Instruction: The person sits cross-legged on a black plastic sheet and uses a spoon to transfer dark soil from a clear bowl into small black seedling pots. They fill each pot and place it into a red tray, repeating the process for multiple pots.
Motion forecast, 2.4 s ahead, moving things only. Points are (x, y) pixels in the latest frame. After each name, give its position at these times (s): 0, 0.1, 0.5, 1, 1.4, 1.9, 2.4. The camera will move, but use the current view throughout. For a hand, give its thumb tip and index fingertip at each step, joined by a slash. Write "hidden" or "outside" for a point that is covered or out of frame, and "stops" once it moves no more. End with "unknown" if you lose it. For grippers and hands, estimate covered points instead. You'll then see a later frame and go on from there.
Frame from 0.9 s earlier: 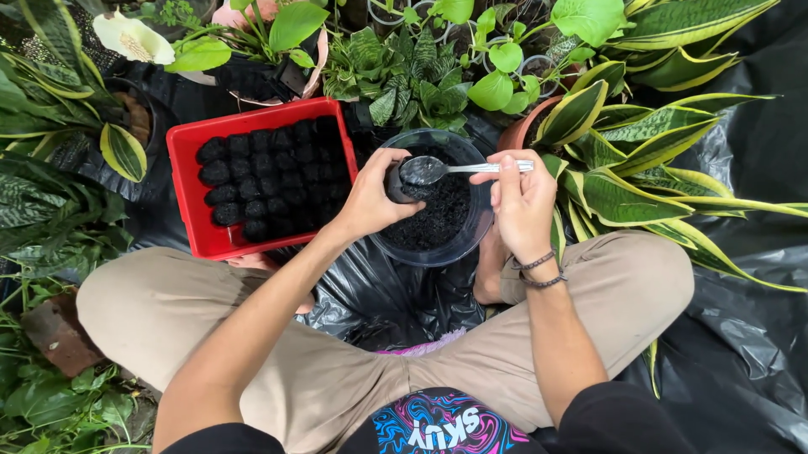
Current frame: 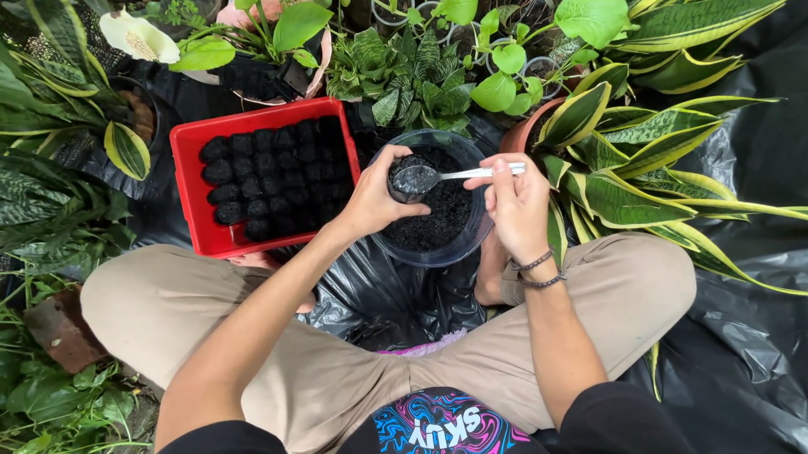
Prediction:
metal spoon: (454, 175) (459, 171) (457, 172) (458, 171) (487, 157) (465, 203) (448, 237)
small black seedling pot: (407, 182) (404, 182) (403, 183) (405, 183) (398, 167) (382, 155) (259, 136)
left hand: (428, 216)/(414, 157) (428, 212)/(410, 156) (425, 210)/(414, 154) (423, 205)/(416, 154) (415, 190)/(397, 142) (410, 181)/(380, 129) (288, 153)/(248, 119)
right hand: (502, 160)/(485, 164) (508, 158)/(490, 163) (508, 159)/(491, 163) (507, 159)/(490, 161) (544, 153)/(526, 153) (463, 224)/(461, 226) (461, 231)/(454, 226)

